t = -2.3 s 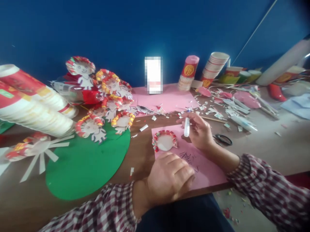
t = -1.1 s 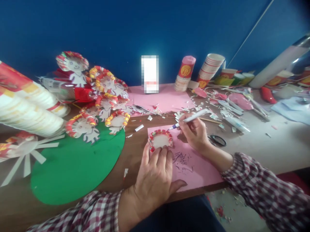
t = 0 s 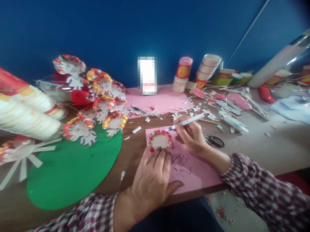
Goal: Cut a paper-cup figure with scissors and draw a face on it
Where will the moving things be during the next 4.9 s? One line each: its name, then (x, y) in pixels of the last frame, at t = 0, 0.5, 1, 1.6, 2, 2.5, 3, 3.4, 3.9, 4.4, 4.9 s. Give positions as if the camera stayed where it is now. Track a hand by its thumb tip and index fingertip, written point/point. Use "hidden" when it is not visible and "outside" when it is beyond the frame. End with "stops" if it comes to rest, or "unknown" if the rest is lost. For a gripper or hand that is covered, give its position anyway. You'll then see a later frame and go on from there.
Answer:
white marker with blue tip: (187, 122) (187, 122) (187, 122) (187, 122) (185, 123) (188, 122) (176, 128) (173, 126) (171, 129) (170, 130) (172, 127)
right hand: (177, 125)/(173, 127) (176, 125)/(174, 128) (177, 125)/(174, 128) (177, 125)/(174, 127) (176, 126)/(174, 128) (178, 126)/(174, 127) (167, 134)/(166, 135) (165, 132)/(165, 134) stops

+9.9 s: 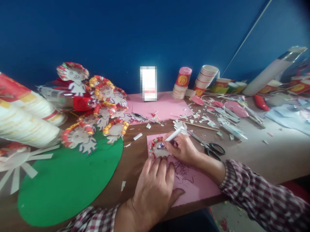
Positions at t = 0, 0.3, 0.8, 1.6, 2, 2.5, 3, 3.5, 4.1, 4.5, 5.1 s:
right hand: (165, 142)/(165, 144) (165, 143)/(165, 145) (167, 140)/(167, 142) (170, 139)/(169, 140) (170, 139)/(170, 142) (170, 139)/(170, 142) (170, 139)/(169, 141) (169, 140)/(169, 142) (170, 140)/(170, 142) (170, 139)/(171, 142) (170, 138)/(170, 139)

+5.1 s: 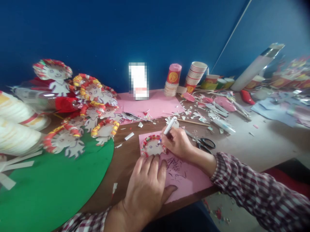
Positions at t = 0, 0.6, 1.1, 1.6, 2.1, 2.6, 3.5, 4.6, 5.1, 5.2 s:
right hand: (162, 135)/(162, 136) (162, 137)/(162, 139) (164, 132)/(164, 134) (162, 136)/(162, 138) (159, 140)/(157, 141) (158, 139)/(158, 143) (158, 140)/(158, 143) (162, 136)/(162, 137) stops

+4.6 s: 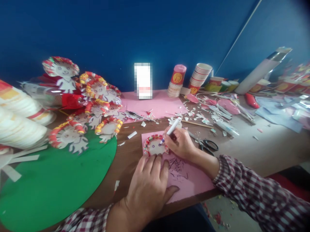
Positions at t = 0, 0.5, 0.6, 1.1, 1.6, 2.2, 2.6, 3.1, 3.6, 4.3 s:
white marker with blue tip: (171, 130) (170, 130) (171, 129) (172, 128) (170, 130) (178, 126) (177, 127) (173, 134) (168, 136) (169, 135)
right hand: (165, 136)/(165, 137) (164, 137)/(164, 138) (165, 136)/(165, 137) (165, 136)/(165, 137) (164, 137)/(164, 138) (168, 131)/(167, 133) (168, 129)/(165, 127) (166, 140)/(165, 141) (164, 143)/(163, 143) (163, 141)/(162, 142)

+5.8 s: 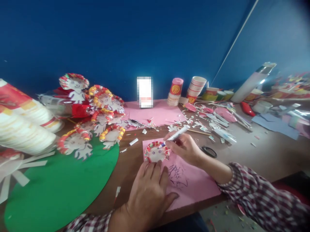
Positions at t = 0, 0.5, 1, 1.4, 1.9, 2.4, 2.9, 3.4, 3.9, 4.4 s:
white marker with blue tip: (175, 135) (196, 129) (195, 122) (186, 122) stops
thin black pen: (137, 122) (137, 122) (137, 122) (137, 122) (137, 122) (137, 122) (143, 113) (176, 131) (168, 140) (170, 140)
right hand: (167, 142)/(165, 142) (194, 133)/(184, 128) (191, 123)/(190, 120) (187, 123)/(188, 122) (185, 122)/(186, 120) (146, 122)/(147, 122) (150, 118)/(145, 115) (175, 132)/(171, 132) (168, 137)/(167, 139) (166, 140)/(167, 144)

